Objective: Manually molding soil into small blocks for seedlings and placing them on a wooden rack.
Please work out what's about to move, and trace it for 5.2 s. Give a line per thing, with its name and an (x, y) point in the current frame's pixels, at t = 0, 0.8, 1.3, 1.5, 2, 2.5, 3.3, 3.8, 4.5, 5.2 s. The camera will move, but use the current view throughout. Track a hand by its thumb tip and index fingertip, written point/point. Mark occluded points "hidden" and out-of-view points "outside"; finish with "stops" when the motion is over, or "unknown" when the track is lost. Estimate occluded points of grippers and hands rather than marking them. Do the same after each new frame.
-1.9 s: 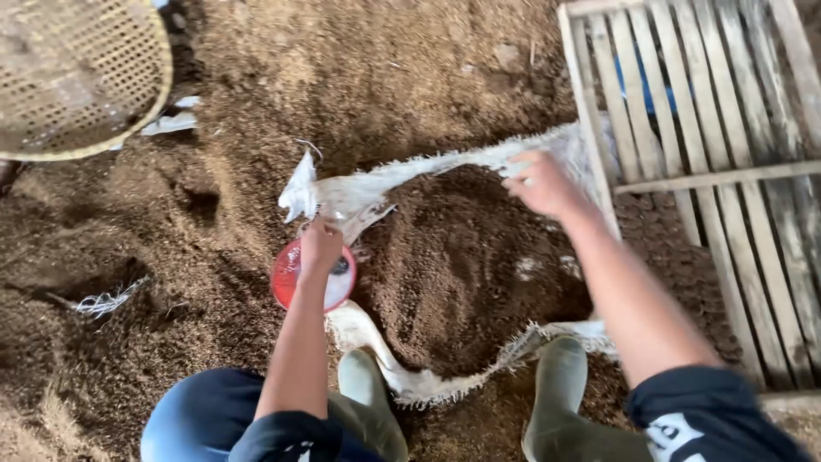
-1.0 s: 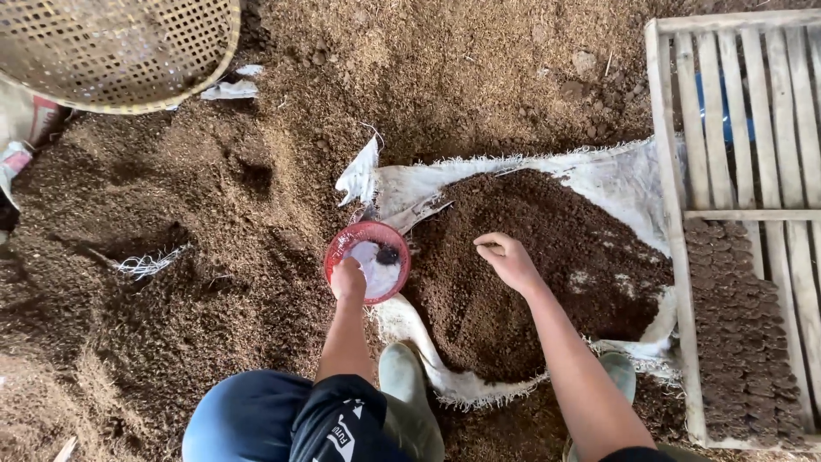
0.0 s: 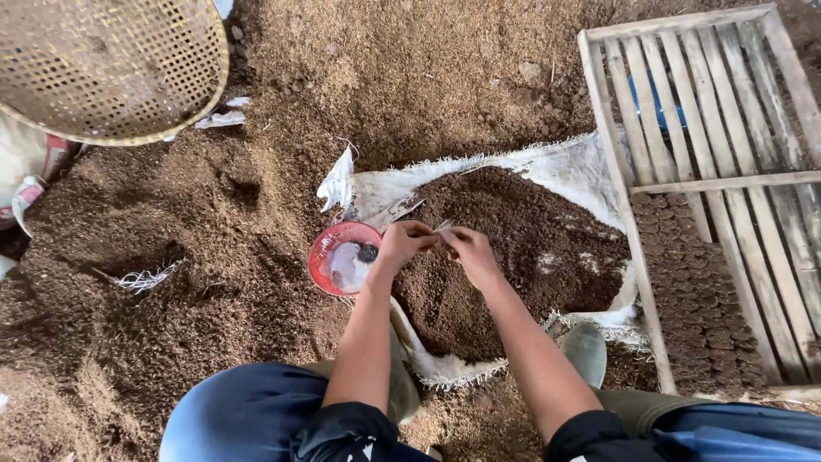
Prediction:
small clear plastic seedling bag: (441, 231) (466, 234) (465, 226) (466, 228) (462, 227) (470, 234) (462, 240) (472, 240) stops
left hand: (436, 242)/(430, 236) (464, 235)/(467, 233) (471, 240)/(459, 222) (475, 238)/(460, 215) (471, 245)/(462, 229) (458, 235)/(461, 233) (464, 243)/(465, 241) (464, 236)/(465, 235) (470, 237)/(468, 236) (463, 239)/(469, 242)
right hand: (444, 231)/(441, 234) (466, 236)/(477, 221) (468, 230)/(475, 221) (469, 231)/(476, 224) (471, 233)/(479, 221) (478, 232)/(485, 224) (464, 241)/(471, 236) (476, 236)/(481, 236) (475, 235)/(476, 236) (476, 237)/(483, 238)

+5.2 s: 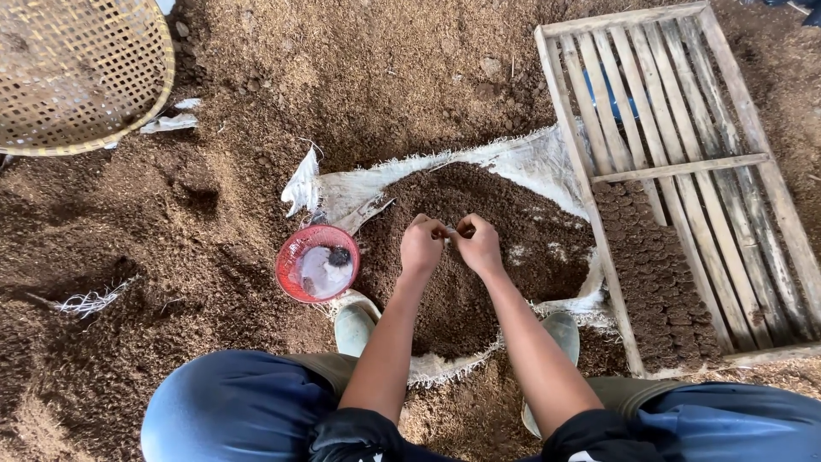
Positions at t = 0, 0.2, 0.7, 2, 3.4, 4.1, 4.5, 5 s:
small clear plastic seedling bag: (449, 234) (449, 233) (444, 236) (430, 242) (428, 245) (436, 247) (443, 242) (441, 242)
left hand: (437, 237)/(443, 240) (439, 236)/(446, 234) (436, 240)/(447, 231) (429, 247)/(429, 241) (431, 251)/(426, 244) (435, 255)/(434, 247) (437, 248)/(440, 247) (436, 247)/(440, 247)
right hand: (450, 234)/(457, 234) (453, 232)/(457, 233) (447, 231)/(451, 234) (462, 224)/(457, 213) (452, 213)/(458, 208) (478, 196)/(469, 206) (480, 173)/(465, 192) (481, 169)/(466, 187)

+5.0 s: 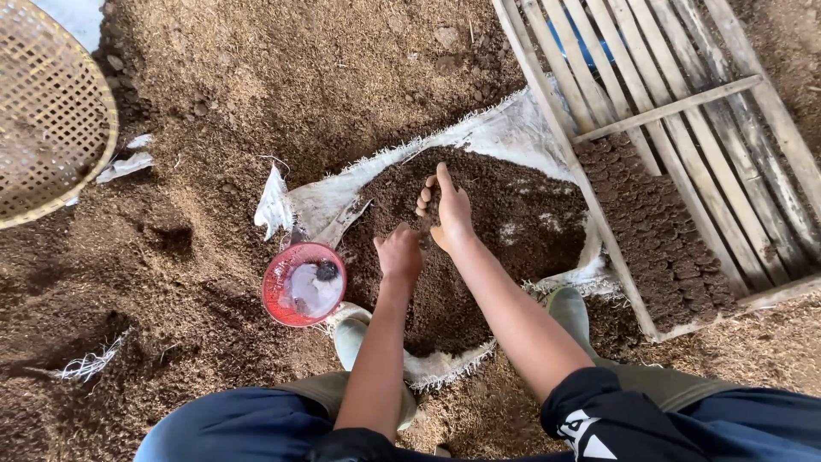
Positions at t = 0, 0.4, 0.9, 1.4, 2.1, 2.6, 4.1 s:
right hand: (443, 166)/(430, 188) (443, 162)/(431, 190) (435, 168)/(428, 189) (435, 173)/(435, 198) (418, 251)/(423, 239) (444, 230)/(431, 223) (434, 171)/(427, 194)

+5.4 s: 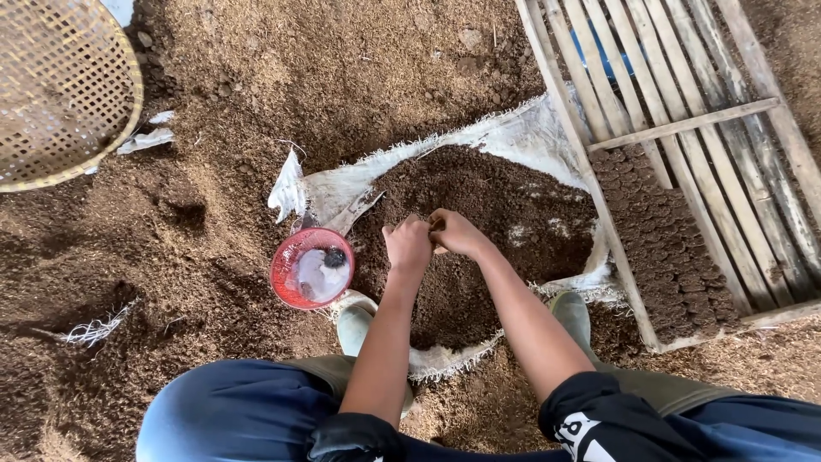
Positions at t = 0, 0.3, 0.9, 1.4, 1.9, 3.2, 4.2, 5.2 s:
right hand: (429, 237)/(432, 227) (431, 236)/(432, 225) (448, 223)/(444, 217) (457, 212)/(448, 206) (440, 239)/(443, 240) (435, 182)/(431, 193) (429, 226)/(432, 220) (431, 227)/(429, 221)

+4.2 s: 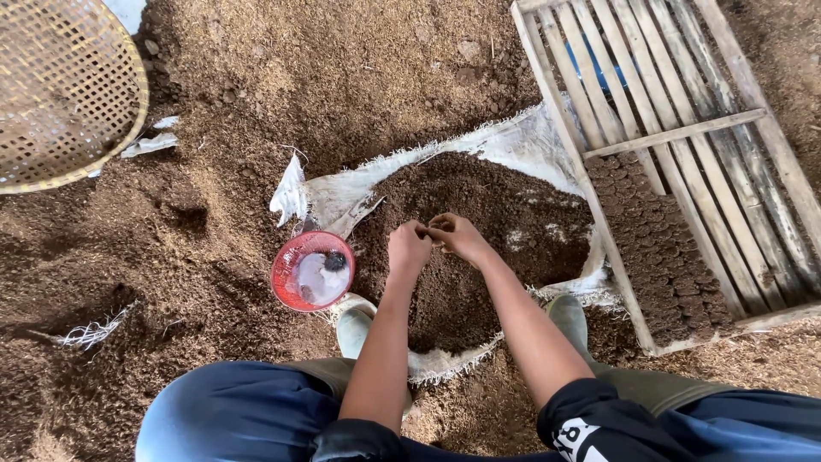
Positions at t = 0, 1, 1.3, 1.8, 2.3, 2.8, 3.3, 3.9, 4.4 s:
left hand: (427, 242)/(429, 237) (427, 234)/(427, 236) (428, 236)/(429, 237) (424, 235)/(429, 231) (427, 236)/(427, 238) (426, 230)/(428, 234) (445, 247)/(433, 221) (437, 237)/(429, 219) (439, 236)/(428, 220)
right hand: (428, 233)/(431, 227) (430, 233)/(428, 228) (430, 233)/(430, 230) (429, 229)/(435, 222) (431, 224)/(431, 219) (435, 222)/(437, 220) (438, 217)/(440, 214) (431, 224)/(431, 221) (428, 217)/(432, 216)

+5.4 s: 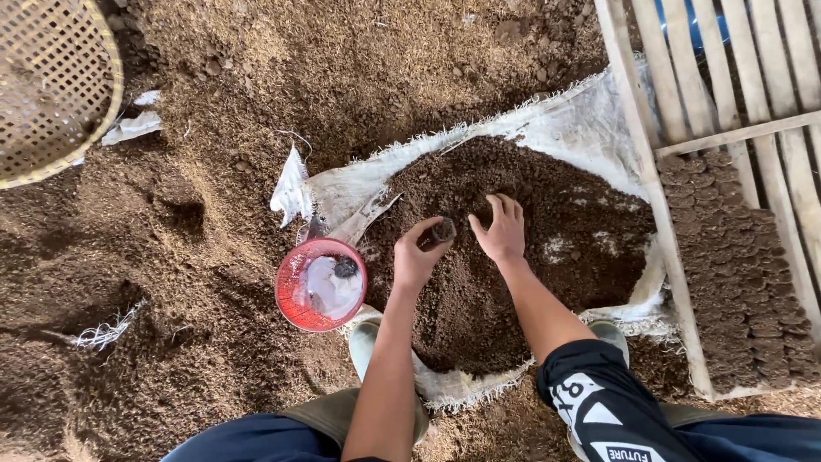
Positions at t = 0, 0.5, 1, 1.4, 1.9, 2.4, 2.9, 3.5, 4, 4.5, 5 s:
small clear plastic seedling bag: (437, 234) (448, 244) (458, 248) (459, 251) (460, 251) (444, 248) stops
left hand: (449, 243)/(439, 219) (462, 256)/(453, 229) (470, 259)/(465, 234) (472, 260)/(466, 234) (474, 263)/(464, 235) (466, 255)/(447, 227) (462, 250)/(447, 223) (461, 247)/(451, 224) (458, 250)/(446, 224) (457, 252)/(445, 224) (460, 246)/(449, 225)
right hand: (468, 215)/(487, 197) (506, 208)/(494, 218) (522, 169)/(501, 190) (522, 167)/(499, 193) (521, 169)/(503, 196) (467, 250)/(456, 242) (467, 254)/(460, 236) (446, 252)/(460, 230) (457, 235)/(454, 223) (467, 250)/(465, 247) (440, 252)/(453, 231)

